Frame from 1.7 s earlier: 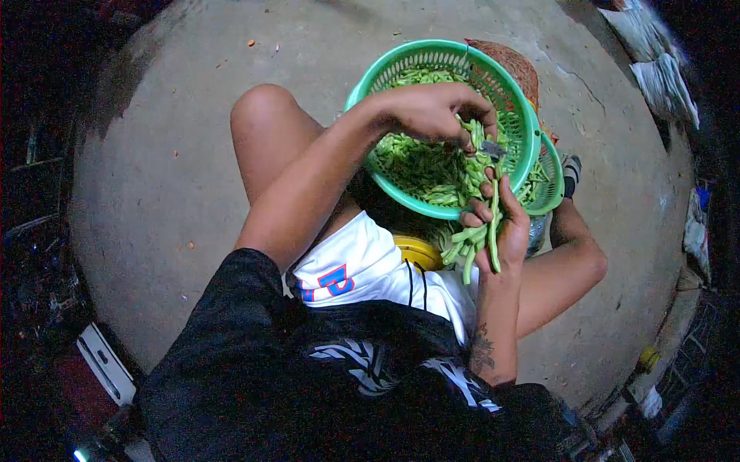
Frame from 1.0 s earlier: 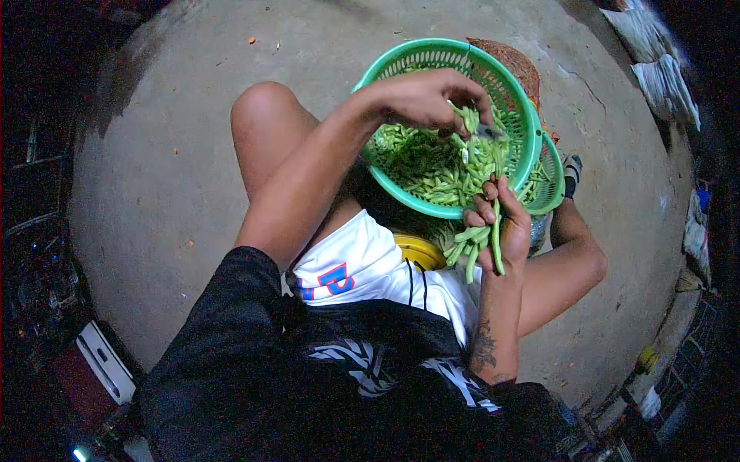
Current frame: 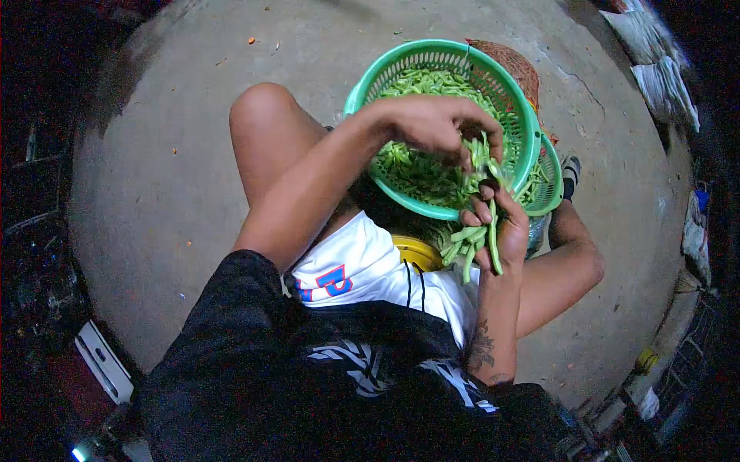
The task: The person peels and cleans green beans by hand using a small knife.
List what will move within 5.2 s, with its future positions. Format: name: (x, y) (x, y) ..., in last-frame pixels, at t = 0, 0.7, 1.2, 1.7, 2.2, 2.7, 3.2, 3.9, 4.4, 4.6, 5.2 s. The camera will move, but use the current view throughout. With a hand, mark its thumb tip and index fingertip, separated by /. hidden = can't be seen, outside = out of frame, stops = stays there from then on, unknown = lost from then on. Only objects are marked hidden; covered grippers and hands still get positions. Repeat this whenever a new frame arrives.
small knife: (493, 171) (493, 128) (494, 129) (486, 126) (501, 167) (494, 152) (497, 165) (495, 167) (492, 141) (496, 177) (493, 140)
left hand: (470, 172)/(498, 162) (467, 134)/(499, 125) (469, 133)/(500, 123) (460, 129)/(487, 119) (468, 159)/(498, 151) (465, 145)/(494, 134) (471, 158)/(499, 145) (470, 159)/(497, 150) (465, 141)/(492, 130) (467, 167)/(496, 161) (464, 143)/(489, 133)
right hand: (503, 181)/(497, 178) (471, 183)/(464, 179) (507, 182)/(486, 186) (503, 187)/(498, 192) (504, 180)/(498, 184) (509, 180)/(492, 179) (507, 179)/(496, 179) (500, 176)/(496, 182) (505, 179)/(496, 179) (507, 176)/(503, 185) (504, 167)/(490, 163)

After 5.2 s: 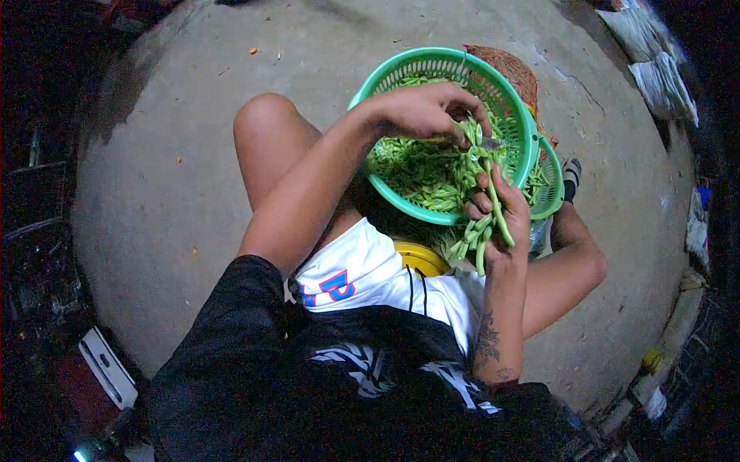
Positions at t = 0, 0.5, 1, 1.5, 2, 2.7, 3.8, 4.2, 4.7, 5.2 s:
small knife: (489, 143) (485, 136) (485, 160) (484, 145) (481, 136) (487, 156) (488, 153) (492, 167) (480, 131) (487, 138)
bunch of green beans: (482, 228) (487, 240) (490, 245) (491, 246) (493, 246) (489, 245) (485, 239) (483, 240) (482, 239) (483, 232)
left hand: (461, 147)/(485, 136) (460, 144)/(482, 131) (462, 158)/(486, 144) (461, 155)/(486, 140) (463, 144)/(481, 126) (469, 162)/(488, 144) (468, 151)/(488, 135) (473, 172)/(490, 152) (466, 142)/(482, 130) (468, 142)/(487, 129)
right hand: (501, 170)/(487, 166) (502, 191)/(487, 185) (503, 195)/(494, 189) (505, 192)/(497, 188) (509, 192)/(502, 187) (508, 189)/(496, 190) (505, 183)/(497, 181) (502, 184)/(493, 181) (504, 180)/(490, 178) (503, 170)/(488, 162)

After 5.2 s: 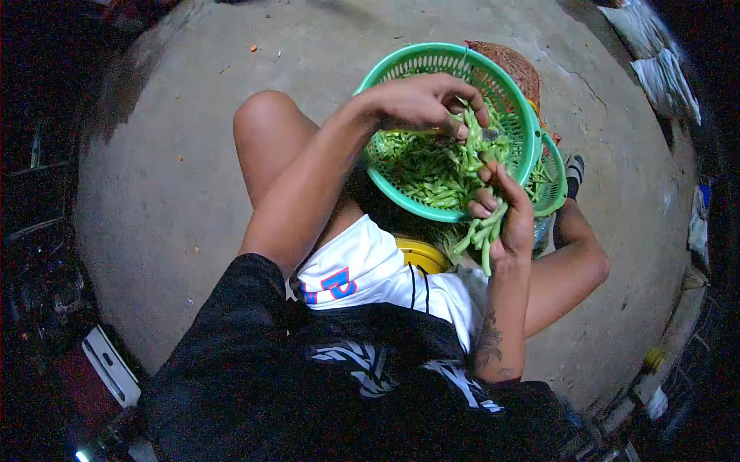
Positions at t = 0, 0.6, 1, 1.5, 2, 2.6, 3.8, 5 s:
small knife: (488, 134) (487, 136) (486, 128) (475, 114) (491, 159) (480, 131) (484, 141) (485, 161)
bunch of green beans: (484, 229) (485, 234) (486, 240) (486, 255) (487, 252) (485, 251) stops
left hand: (468, 138)/(488, 126) (468, 144)/(488, 136) (467, 138)/(480, 127) (458, 125)/(473, 113) (468, 158)/(489, 138) (462, 146)/(482, 129) (465, 147)/(482, 132) (469, 166)/(492, 149)
right hand: (504, 167)/(489, 159) (503, 180)/(478, 173) (504, 186)/(483, 185) (507, 201)/(491, 201) (508, 197)/(490, 197) (506, 190)/(486, 189) (509, 183)/(489, 182) (501, 187)/(490, 184)

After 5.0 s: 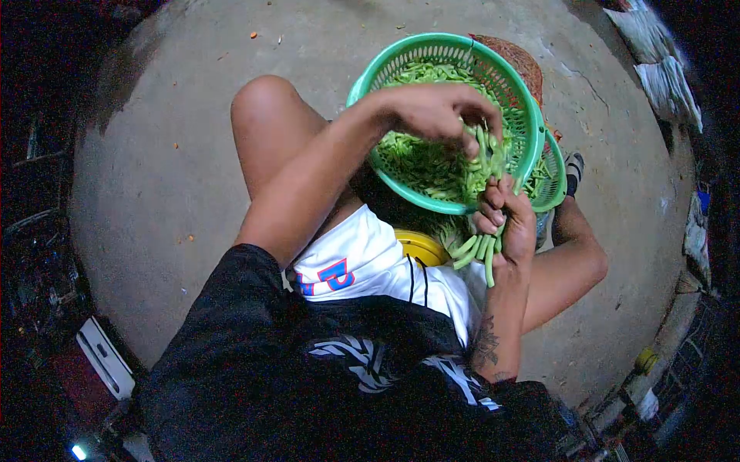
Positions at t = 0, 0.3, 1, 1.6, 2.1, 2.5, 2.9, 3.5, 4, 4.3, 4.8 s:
small knife: (491, 155) (496, 181) (491, 137) (494, 131) (489, 113) (486, 124) (490, 134) (486, 132) (494, 164) (489, 143) (491, 170)
left hand: (475, 159)/(499, 143) (474, 173)/(496, 159) (473, 141)/(491, 129) (472, 133)/(485, 121) (469, 126)/(485, 110) (470, 133)/(484, 118) (471, 138)/(488, 122) (470, 140)/(487, 125) (480, 168)/(499, 150) (473, 147)/(495, 130) (474, 172)/(498, 159)
right hand: (507, 181)/(496, 178) (507, 180)/(498, 175) (495, 166)/(484, 167) (516, 183)/(496, 179) (515, 191)/(499, 186) (514, 187)/(498, 183) (513, 185)/(497, 181) (509, 179)/(495, 174) stops

